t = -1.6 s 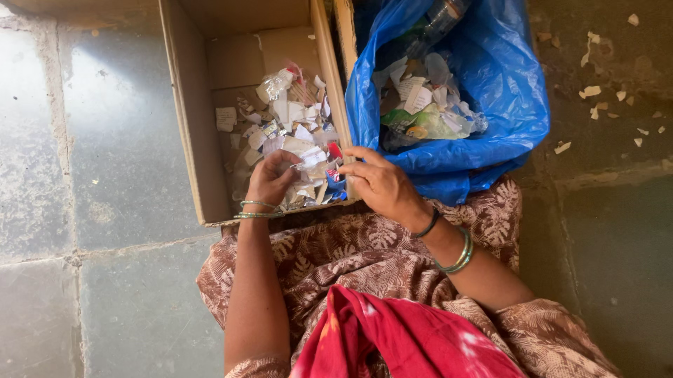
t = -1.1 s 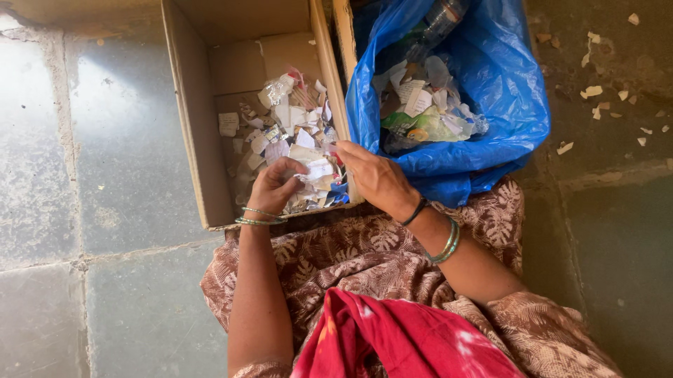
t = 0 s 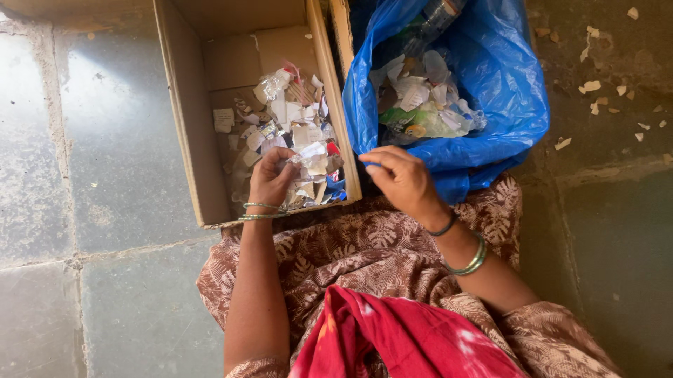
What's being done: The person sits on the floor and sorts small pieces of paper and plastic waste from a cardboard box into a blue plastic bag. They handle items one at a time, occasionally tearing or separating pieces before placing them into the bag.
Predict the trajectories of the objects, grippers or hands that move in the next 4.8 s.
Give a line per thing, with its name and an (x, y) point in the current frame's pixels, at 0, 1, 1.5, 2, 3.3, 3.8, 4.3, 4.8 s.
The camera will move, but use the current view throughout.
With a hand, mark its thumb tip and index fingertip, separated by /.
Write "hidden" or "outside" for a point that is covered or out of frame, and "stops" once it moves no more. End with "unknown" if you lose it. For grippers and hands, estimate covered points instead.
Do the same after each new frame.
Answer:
white creased paper piece: hidden hidden hidden hidden hidden (306, 163) (364, 133) (464, 101)
white paper strip: hidden (306, 154) (312, 163) (319, 161) (465, 96) (465, 96) (465, 96) hidden
translucent white sheet: hidden hidden hidden (321, 180) (340, 154) (413, 102) stops
left hand: (294, 165)/(294, 159) (300, 164)/(299, 161) (306, 171)/(305, 168) (311, 170)/(311, 166) (306, 163)/(302, 145) (276, 148)/(290, 136) (261, 146)/(267, 138) (343, 194)/(334, 154)
right hand: (367, 164)/(362, 153) (445, 110)/(449, 97) (353, 163)/(339, 149) (352, 165)/(351, 137) (380, 158)/(368, 149) (425, 135)/(425, 114) (390, 149)/(380, 132) (436, 147)/(449, 112)

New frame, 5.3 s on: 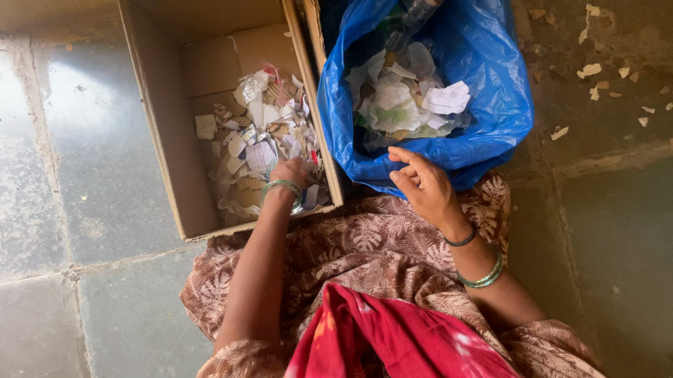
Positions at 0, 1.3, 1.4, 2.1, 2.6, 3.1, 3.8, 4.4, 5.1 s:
blue plastic scrap: hidden (245, 190) (245, 193) (247, 196) (278, 178) (355, 146) stops
small white paper scrap: hidden hidden hidden hidden (277, 173) (287, 180) (378, 126) (393, 144) (393, 144)
red wrapper strip: hidden (295, 165) (294, 164) (296, 167) (281, 156) (296, 167) (289, 170) (284, 184) (360, 113)
clear bubble wrap piece: hidden (237, 140) (236, 139) (238, 139) (222, 138) (238, 137) stops
small pink candy wrapper: hidden (251, 170) (249, 169) (250, 172) (234, 171) (249, 173) (249, 170) (244, 171) (243, 172)
left hand: (302, 172)/(303, 163) (267, 160)/(256, 152) (266, 159)/(254, 151) (267, 160)/(255, 152) (254, 160)/(238, 151) (268, 162)/(255, 152) stops
right hand: (394, 175)/(393, 149) (289, 206)/(275, 185) (293, 203)/(281, 186) (299, 206)/(285, 186) (357, 175)/(356, 153) (315, 189)/(305, 172) (386, 121)/(388, 118) (328, 178)/(323, 163) (336, 188)/(328, 170)

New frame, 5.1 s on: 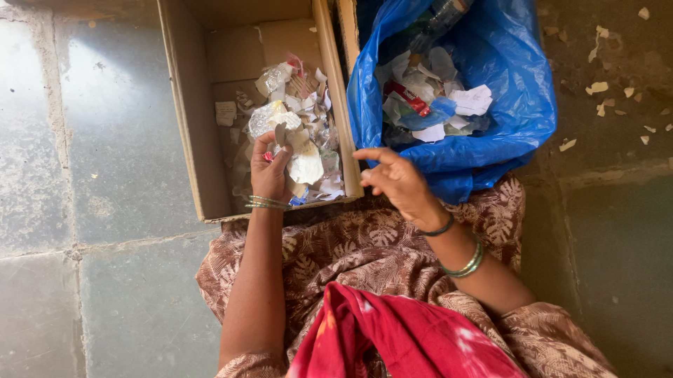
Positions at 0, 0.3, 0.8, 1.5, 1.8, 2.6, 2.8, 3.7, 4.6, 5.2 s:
clear bubble wrap piece: (267, 120) (263, 119) (268, 120) (265, 121) (272, 120) (278, 120) (285, 121) (299, 127) (294, 120) (315, 133)
crumpled white paper: (306, 166) (301, 163) (300, 161) (304, 164) (315, 169) (318, 174) (321, 177) (328, 185) (324, 180) (332, 193)
small pink candy wrapper: (269, 156) (263, 157) (265, 157) (266, 158) (277, 157) (281, 158) (284, 159) (295, 165) (286, 160) (304, 170)
yellow wrapper scrap: hidden hidden hidden hidden hidden hidden hidden (330, 141) (319, 133) (342, 154)
small brown cardboard scrap: (281, 134) (274, 134) (273, 132) (279, 134) (296, 134) (345, 133) (410, 83) hidden hidden hidden
small white paper scrap: hidden hidden hidden hidden hidden hidden hidden (323, 154) (357, 136) (429, 72)
left hand: (290, 147)/(279, 136) (284, 146)/(272, 134) (285, 145)/(276, 133) (288, 147)/(276, 137) (298, 148)/(288, 138) (304, 151)/(296, 140) (308, 156)/(302, 143) (316, 161)/(313, 148) (310, 157)/(304, 139) (325, 170)/(326, 153)
right hand: (365, 177)/(356, 158) (368, 169)/(355, 154) (350, 186)/(339, 174) (433, 135)/(437, 112) (377, 169)/(370, 156) (367, 163)/(358, 149) (390, 144)/(386, 122) (345, 171)/(345, 147) (375, 150)/(375, 147) (348, 145)/(334, 128)

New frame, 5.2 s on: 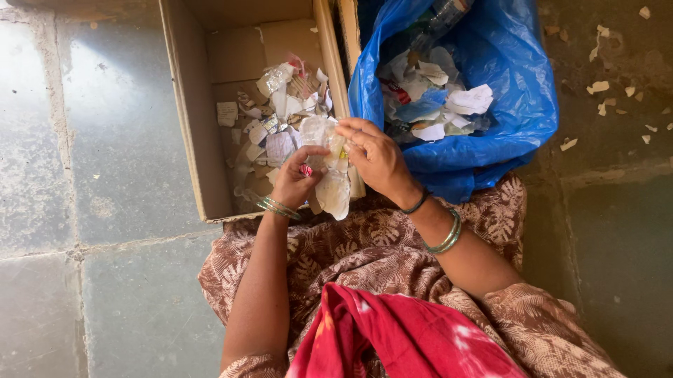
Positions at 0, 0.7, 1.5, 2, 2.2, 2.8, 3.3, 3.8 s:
clear bubble wrap piece: (317, 133) (321, 124) (321, 122) (326, 136) (328, 140) (320, 124) (315, 115) (322, 118)
small pink candy wrapper: (305, 170) (299, 167) (297, 165) (302, 170) (305, 172) (296, 166) (294, 162) (299, 163)
yellow wrapper scrap: (343, 154) (337, 153) (337, 152) (343, 163) (346, 164) (342, 138) (341, 124) (347, 128)
corrugated cardboard scrap: hidden hidden hidden hidden hidden (359, 128) (319, 138) (323, 140)
white card scrap: hidden hidden hidden hidden hidden (367, 153) (342, 151) (328, 157)
left hand: (327, 170)/(327, 154) (321, 166)/(321, 149) (321, 167)/(320, 149) (325, 173)/(327, 160) (325, 174)/(328, 161) (318, 166)/(318, 152) (316, 161)/(312, 146) (319, 166)/(315, 146)
right hand: (349, 145)/(336, 128) (353, 142)/(347, 122) (359, 137)/(361, 121) (361, 137)/(347, 128) (367, 132)/(348, 129) (368, 129)/(366, 117) (348, 151)/(349, 131) (337, 155)/(335, 146)

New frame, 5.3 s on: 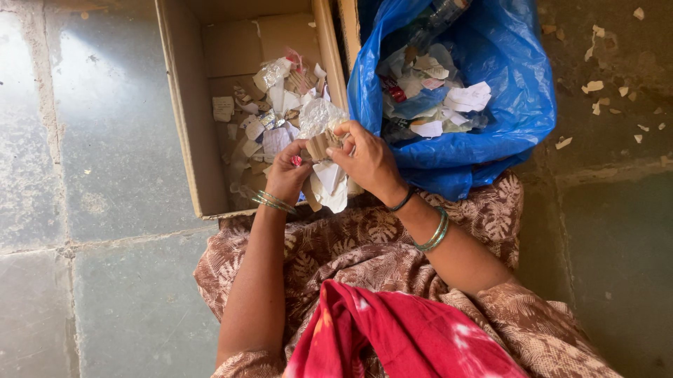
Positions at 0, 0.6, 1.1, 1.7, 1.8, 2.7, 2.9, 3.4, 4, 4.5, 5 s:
clear bubble wrap piece: (320, 117) (307, 115) (305, 117) (317, 123) (313, 121) (346, 95) (430, 65) (430, 65) (430, 65) hidden hidden
crumpled white paper: (331, 191) (327, 185) (324, 179) (328, 187) (325, 186) (328, 188) (326, 183) (326, 180) (321, 174) (439, 82) hidden
small pink candy wrapper: (297, 161) (289, 158) (289, 158) (295, 163) (291, 161) (294, 162) (293, 160) (290, 160) (269, 154) stops
yellow wrapper scrap: hidden (331, 122) (330, 122) (342, 134) (354, 121) hidden hidden hidden hidden hidden hidden
corrugated cardboard scrap: (322, 145) (455, 61) hidden hidden hidden hidden hidden hidden hidden hidden hidden
white card scrap: (327, 175) (321, 169) (383, 115) (429, 70) (429, 70) hidden hidden hidden hidden hidden hidden
small white rectangular scrap: hidden hidden hidden hidden hidden (331, 145) (328, 141) (347, 122) hidden hidden hidden
tan cardboard piece: hidden hidden hidden hidden hidden hidden hidden hidden hidden (307, 178) (347, 152)
left hand: (315, 163)/(317, 147) (312, 156)/(312, 142) (311, 157)/(310, 145) (316, 164)/(318, 153) (313, 164)/(315, 151) (317, 164)/(319, 151) (315, 159)/(315, 147) (313, 157)/(312, 143) (290, 145)/(281, 131) stops
right hand: (330, 153)/(338, 130) (358, 139)/(357, 127) (402, 118)/(406, 108) (363, 136)/(353, 128) (379, 126)/(369, 115) (382, 116)/(373, 95) (429, 107)/(444, 85) (364, 144)/(356, 124) (352, 185)/(341, 184) (414, 137)/(410, 115) (363, 165)/(353, 152)

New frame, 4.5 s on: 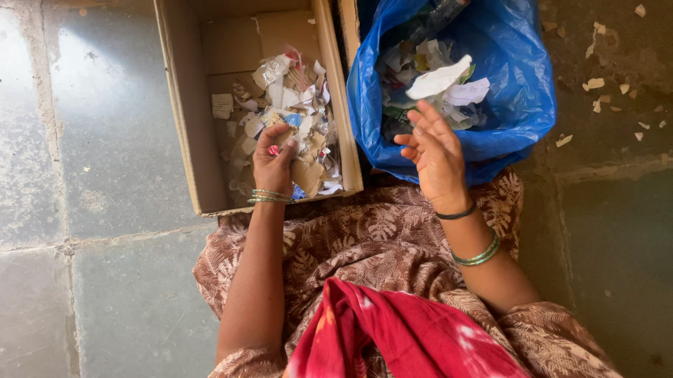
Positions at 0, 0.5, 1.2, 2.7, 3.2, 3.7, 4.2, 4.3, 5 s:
small pink candy wrapper: (273, 150) (273, 152) (313, 167) (300, 157) (287, 153) (275, 152) (303, 157) (298, 156) (291, 153)
tan cardboard piece: (307, 175) (347, 149) hidden hidden hidden hidden hidden hidden hidden
grey-white card piece: hidden hidden hidden (369, 121) (425, 95) (428, 103) (428, 103) (428, 103) hidden
ribbed cardboard strip: hidden hidden hidden hidden (330, 158) (334, 162) (323, 143) (328, 142) (434, 67)
left hand: (294, 141)/(285, 128) (294, 143)/(283, 126) (330, 166)/(334, 158) (322, 156)/(316, 137) (309, 148)/(303, 130) (297, 144)/(288, 128) (325, 155)/(317, 140) (320, 152)/(315, 139) (313, 148)/(307, 142)
right hand: (414, 135)/(411, 112) (363, 162)/(353, 149) (340, 135)/(338, 127) (380, 114)/(380, 114) (434, 95)/(442, 80) (361, 151)/(349, 147) (343, 164)/(335, 150) (349, 157)/(339, 147) (406, 118)/(404, 101)

